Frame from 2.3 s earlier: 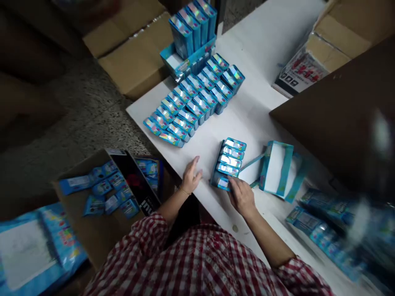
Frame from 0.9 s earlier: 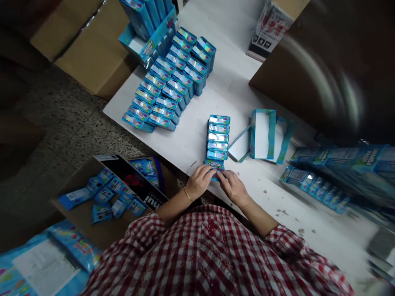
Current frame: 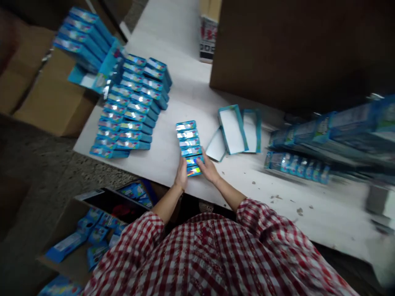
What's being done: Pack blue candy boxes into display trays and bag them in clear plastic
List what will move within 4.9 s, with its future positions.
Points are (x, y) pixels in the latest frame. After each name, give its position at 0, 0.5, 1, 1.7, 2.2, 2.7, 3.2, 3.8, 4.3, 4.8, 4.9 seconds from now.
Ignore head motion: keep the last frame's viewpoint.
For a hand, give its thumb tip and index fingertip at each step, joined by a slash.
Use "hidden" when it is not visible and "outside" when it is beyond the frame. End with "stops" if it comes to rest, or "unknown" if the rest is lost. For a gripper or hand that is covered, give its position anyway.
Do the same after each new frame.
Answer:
blue display tray of candy boxes: (190, 148) (243, 197) (260, 178) stops
blue candy box: (194, 171) (249, 220) hidden hidden hidden hidden hidden hidden hidden hidden hidden
teal display tray: (233, 129) (233, 129) (235, 129) (183, 150) stops
bunch of three blue candy boxes: (133, 136) (133, 136) (133, 136) (133, 136) (148, 143) (169, 144) (195, 132) (183, 135) (176, 139) (178, 135) (178, 135)
bunch of three blue candy boxes: (107, 143) (107, 143) (107, 143) (107, 143) (107, 143) (107, 143) (107, 143) (107, 143) (107, 143) (113, 144) (118, 149)
left hand: (181, 158)/(185, 151) (240, 217)/(240, 197) (185, 152)/(181, 143) (88, 131)/(84, 122) (140, 166)/(116, 145) (157, 150)/(155, 137) (185, 136)/(175, 125) (171, 131)/(169, 125) (165, 133)/(161, 125) (102, 139)/(105, 134) (107, 146)/(110, 142)
right hand: (198, 161)/(201, 148) (254, 208)/(257, 192) (236, 144)/(235, 141) (136, 159)/(133, 136) (150, 157)/(133, 139) (165, 133)/(160, 123) (202, 122)/(195, 115) (180, 128)/(180, 119) (176, 137)/(173, 124) (117, 142)/(125, 132) (125, 145)/(132, 136)

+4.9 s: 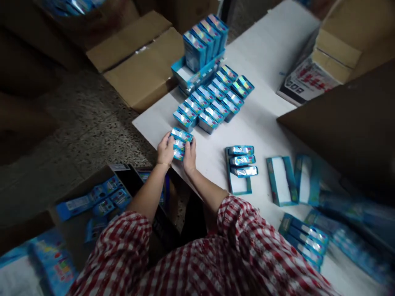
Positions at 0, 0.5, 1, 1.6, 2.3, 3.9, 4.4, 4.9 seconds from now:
teal display tray: (239, 175) (239, 175) (239, 175) (239, 175) (246, 171) (244, 171) (321, 271) outside
bunch of three blue candy boxes: (243, 160) (243, 160) (243, 160) (243, 160) (243, 160) (247, 156) (328, 242) (351, 294)
bunch of three blue candy boxes: (180, 144) (254, 212) (247, 191) (248, 188) (247, 188) (246, 187) outside outside
left hand: (173, 137)/(173, 133) (236, 215)/(235, 198) (236, 187)/(231, 178) (238, 178)/(232, 170) (237, 175)/(235, 169) (235, 162)/(240, 161) unknown
right hand: (189, 143)/(193, 136) (271, 217)/(262, 195) (262, 185)/(253, 172) (261, 186)/(257, 172) (257, 198)/(251, 185) (256, 180)/(258, 163) outside/(333, 260) outside/(336, 295)

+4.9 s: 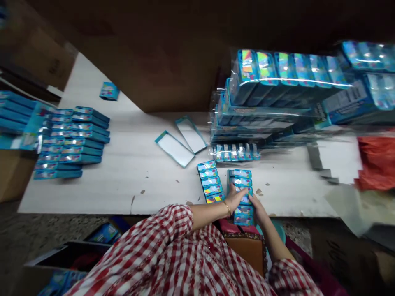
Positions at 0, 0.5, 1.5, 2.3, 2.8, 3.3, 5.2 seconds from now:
teal display tray: (241, 197) (232, 182) stops
teal display tray: (175, 149) (171, 146) (127, 169) stops
bunch of three blue candy boxes: (80, 150) (80, 150) (75, 151) (92, 159) (129, 156) (122, 158) (116, 157)
bunch of three blue candy boxes: hidden hidden (83, 126) (83, 126) (83, 126) (83, 126) (90, 149)
blue candy box: hidden hidden (85, 111) (85, 111) (85, 111) (85, 111) (88, 137)
left hand: (249, 189)/(238, 179) (160, 163)/(158, 156) (36, 156)/(36, 147) (75, 165)/(84, 158) (111, 160)/(114, 153) (104, 162)/(109, 156) (102, 156)/(78, 151)
right hand: (250, 194)/(244, 188) (174, 160)/(176, 153) (63, 165)/(60, 145) (82, 149)/(88, 142) (131, 144)/(130, 139) (117, 151)/(123, 145) (76, 146)/(74, 133)

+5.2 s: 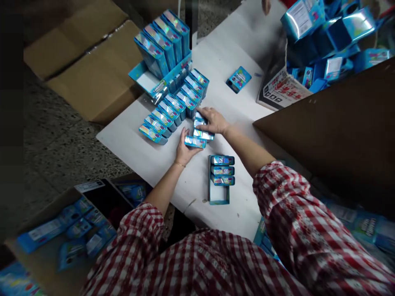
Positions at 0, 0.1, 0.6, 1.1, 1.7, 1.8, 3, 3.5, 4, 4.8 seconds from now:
teal display tray: (219, 184) (219, 184) (219, 184) (219, 184) (219, 184) (219, 184) (248, 238) (295, 290) outside hidden
teal display tray: (280, 182) (280, 182) (280, 182) (280, 182) (280, 182) (280, 182) (280, 182) (280, 182) (280, 182) (227, 165)
bunch of three blue candy boxes: (223, 170) (223, 170) (223, 170) (223, 170) (223, 170) (223, 170) (256, 223) (305, 273) outside hidden
bunch of three blue candy boxes: (199, 135) (197, 140) (192, 142) (174, 182) (228, 214) (228, 213) (250, 264) outside outside hidden
left hand: (203, 149)/(185, 126) (201, 155)/(184, 131) (197, 157)/(181, 130) (186, 192)/(164, 169) (231, 224)/(211, 193) (231, 223)/(211, 192) (236, 230)/(238, 224) unknown
right hand: (195, 128)/(194, 108) (198, 128)/(199, 109) (198, 134)/(201, 129) (187, 178)/(185, 158) (242, 214)/(238, 191) (241, 212)/(238, 190) (261, 263)/(260, 232) unknown

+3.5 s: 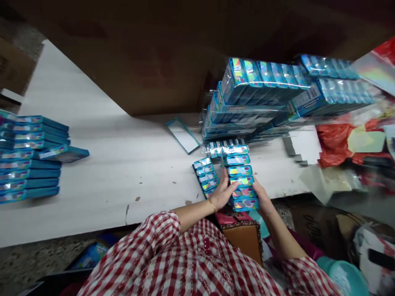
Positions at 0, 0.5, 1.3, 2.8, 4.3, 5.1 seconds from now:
teal display tray: (161, 188) (178, 181) stops
teal display tray: (183, 136) (183, 136) (130, 157) (112, 155) stops
bunch of three blue candy boxes: (202, 174) (249, 172) stops
bunch of three blue candy boxes: (208, 204) (253, 202) stops
bunch of four blue candy boxes: (26, 181) (26, 181) (24, 181) (118, 159) (111, 146) (106, 145)
blue candy box: (64, 154) (64, 154) (64, 154) (64, 154) (64, 154) (89, 194)
blue candy box: (14, 158) (14, 158) (14, 158) (14, 158) (14, 158) (30, 169)

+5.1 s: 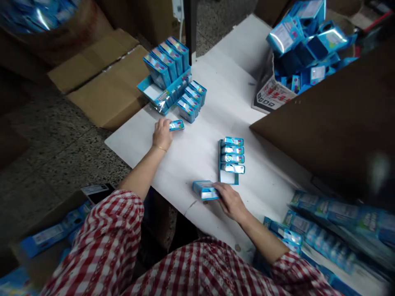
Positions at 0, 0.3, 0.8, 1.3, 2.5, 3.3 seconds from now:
teal display tray: (230, 167) (230, 167) (230, 167) (230, 167) (236, 158) (279, 257)
bunch of four blue candy boxes: (233, 155) (233, 155) (233, 155) (233, 155) (238, 149) (283, 244)
blue candy box: (206, 191) (233, 180) (236, 177) (238, 173) (231, 166) hidden
blue candy box: (175, 126) (192, 167) (235, 195) (238, 188) (230, 175) hidden
left hand: (174, 131)/(172, 122) (189, 172)/(188, 162) (228, 197)/(235, 188) (235, 193)/(241, 185) (228, 157)/(229, 153) (263, 257)/(256, 231)
right hand: (218, 198)/(213, 184) (243, 185)/(240, 172) (247, 183)/(244, 173) (243, 196)/(240, 184) (244, 169)/(244, 161) (279, 271)/(281, 253)

